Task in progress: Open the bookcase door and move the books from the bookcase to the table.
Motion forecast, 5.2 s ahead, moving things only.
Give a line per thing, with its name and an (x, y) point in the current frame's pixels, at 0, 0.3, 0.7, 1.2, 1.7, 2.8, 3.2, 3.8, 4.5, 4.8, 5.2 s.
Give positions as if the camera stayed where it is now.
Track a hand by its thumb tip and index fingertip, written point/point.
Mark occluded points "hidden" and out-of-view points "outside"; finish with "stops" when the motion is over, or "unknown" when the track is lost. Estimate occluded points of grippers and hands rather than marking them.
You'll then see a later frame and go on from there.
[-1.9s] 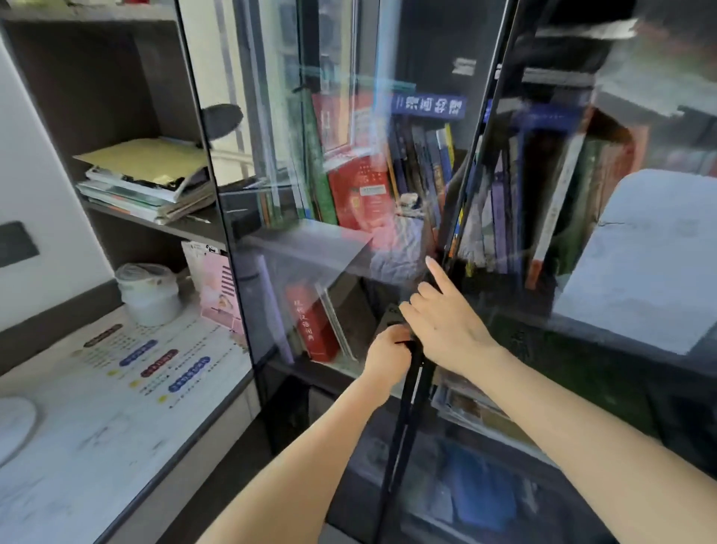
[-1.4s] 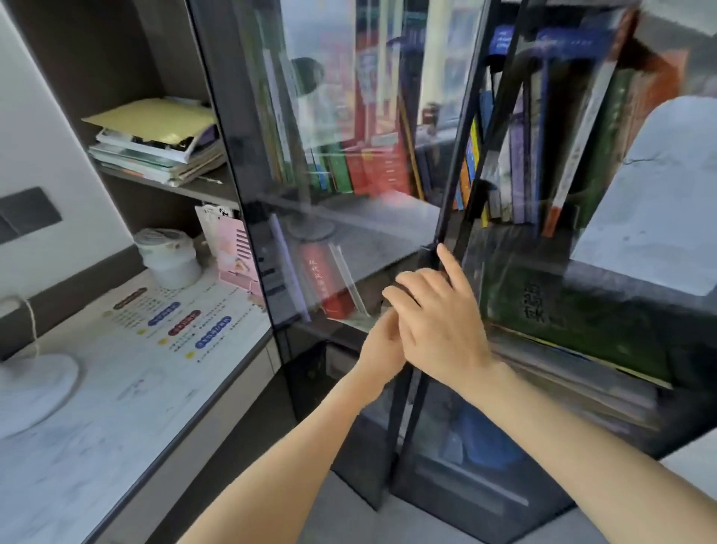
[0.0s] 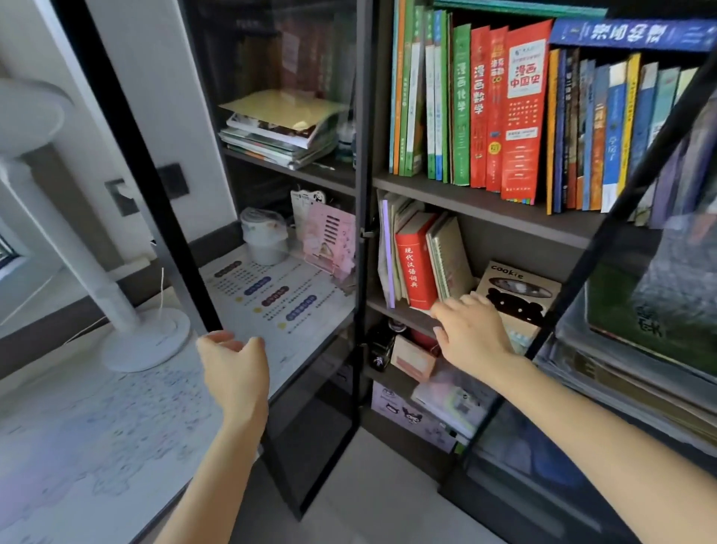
black-framed glass bookcase door: (274, 224) (355, 99) stops
black-framed glass bookcase door: (639, 325) (692, 303) outside outside outside outside stops
left hand: (257, 337)/(232, 331) (375, 300)/(360, 282) (456, 264)/(457, 251) (706, 409)/(683, 395) outside outside outside (570, 42)/(572, 51) outside outside outside
right hand: (442, 334)/(441, 322) (541, 304)/(535, 294) (538, 333)/(546, 327) (571, 512)/(586, 509) outside outside outside (701, 80)/outside outside outside outside

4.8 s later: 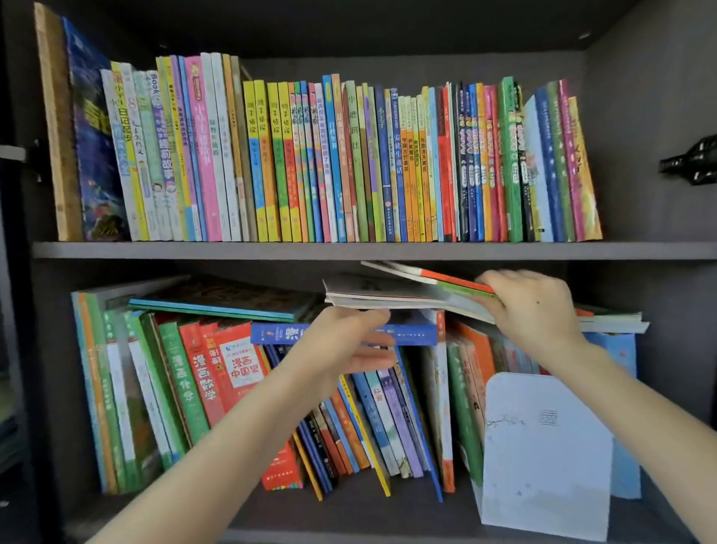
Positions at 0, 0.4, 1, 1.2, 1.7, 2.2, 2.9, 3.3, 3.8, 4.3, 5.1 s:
orange-bordered yellow picture book bunch: (465, 285) (418, 304) (317, 365) (327, 366) (325, 397) outside hidden hidden hidden hidden hidden
green-covered magazine bunch: (571, 320) (571, 320) (537, 305) (538, 307) (525, 275) hidden hidden hidden hidden hidden hidden
left hand: (392, 310)/(387, 318) (354, 295)/(366, 301) (218, 324)/(229, 339) (233, 334)/(242, 341) (213, 373)/(228, 379) unknown
right hand: (483, 308)/(489, 292) (478, 328)/(461, 299) (522, 315)/(523, 291) (525, 304)/(519, 282) (575, 259)/(542, 226) (126, 442)/(142, 363) unknown

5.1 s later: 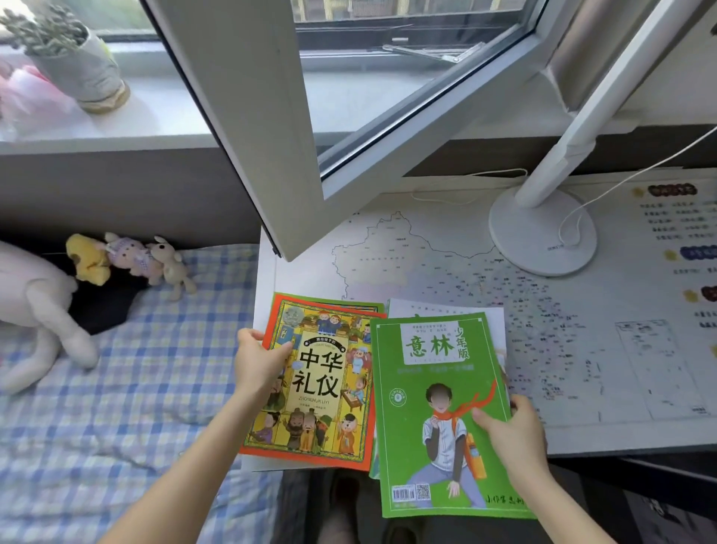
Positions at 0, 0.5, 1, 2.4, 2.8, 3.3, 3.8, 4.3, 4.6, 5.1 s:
orange-bordered yellow picture book bunch: (316, 381) (314, 285) (318, 271) hidden hidden hidden hidden hidden hidden hidden
green-covered magazine bunch: (446, 413) (431, 282) (418, 254) hidden hidden hidden hidden hidden hidden hidden
left hand: (289, 342)/(266, 337) (264, 257)/(261, 251) (274, 252)/(279, 240) unknown
right hand: (470, 408)/(495, 404) (455, 278)/(469, 277) (448, 256)/(469, 246) unknown

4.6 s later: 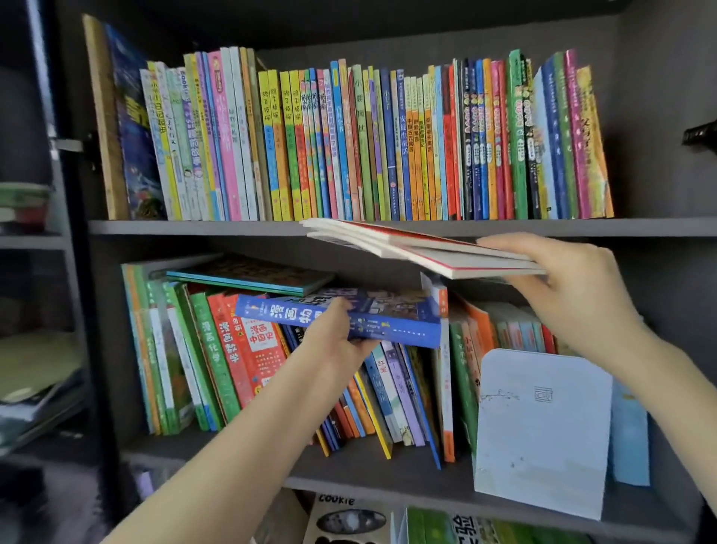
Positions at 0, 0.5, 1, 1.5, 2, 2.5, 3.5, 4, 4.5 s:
thick blue comic physics book: (342, 314) (255, 400) hidden hidden hidden hidden hidden hidden hidden
white comic physics booklet bunch: (426, 249) (324, 216) hidden hidden hidden hidden hidden hidden hidden
left hand: (358, 304)/(361, 308) (213, 398)/(221, 395) unknown
right hand: (499, 268)/(478, 234) (392, 279)/(402, 230) unknown

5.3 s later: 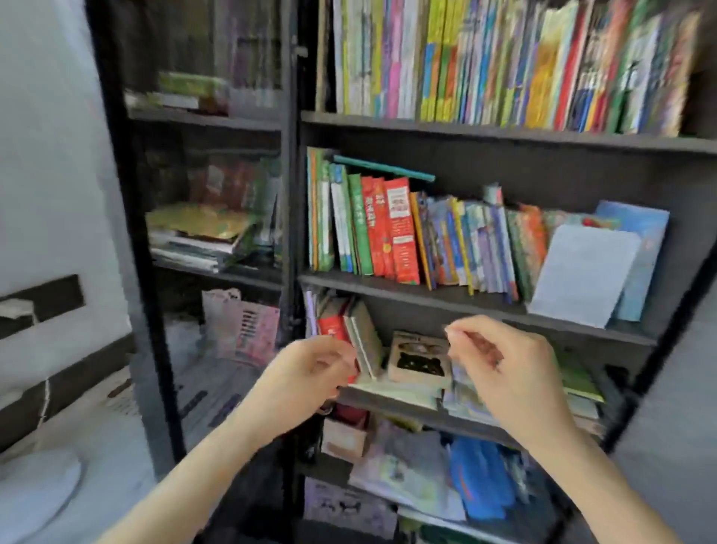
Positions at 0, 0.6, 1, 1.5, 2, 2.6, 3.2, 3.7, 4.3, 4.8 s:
white metal bookend: (583, 275) (583, 275) (589, 276) (558, 277) (376, 438) outside (91, 378) (93, 377) (82, 374) (82, 374)
left hand: (346, 359)/(359, 363) (477, 240)/(476, 235) (502, 246)/(509, 246) (523, 235)/(513, 235) (318, 416)/(304, 419) outside outside outside outside (41, 420)/(58, 406)
right hand: (450, 328)/(441, 336) (567, 271)/(593, 262) (606, 274)/(601, 277) (588, 260)/(574, 273) (386, 422)/(384, 434) outside (115, 398)/(108, 403) (124, 401)/(123, 419) (114, 437)/(107, 439) (49, 460)/(42, 470)

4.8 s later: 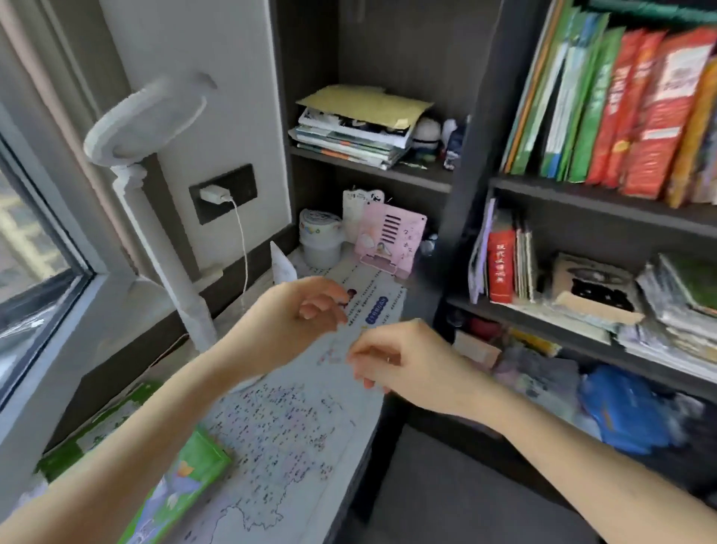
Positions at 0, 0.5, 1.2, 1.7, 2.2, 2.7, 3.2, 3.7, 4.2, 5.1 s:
book bunch with blue, orange-white and green spines: outside outside outside outside outside outside outside outside outside (239, 422)
book bunch with pink cover and blue and red spines: outside outside outside outside outside outside outside outside outside (304, 344)
left hand: (330, 316)/(352, 306) outside outside outside outside outside outside outside outside (225, 397)/(189, 388)
right hand: (352, 357)/(347, 365) outside outside outside outside outside outside outside outside (293, 353)/(320, 330)

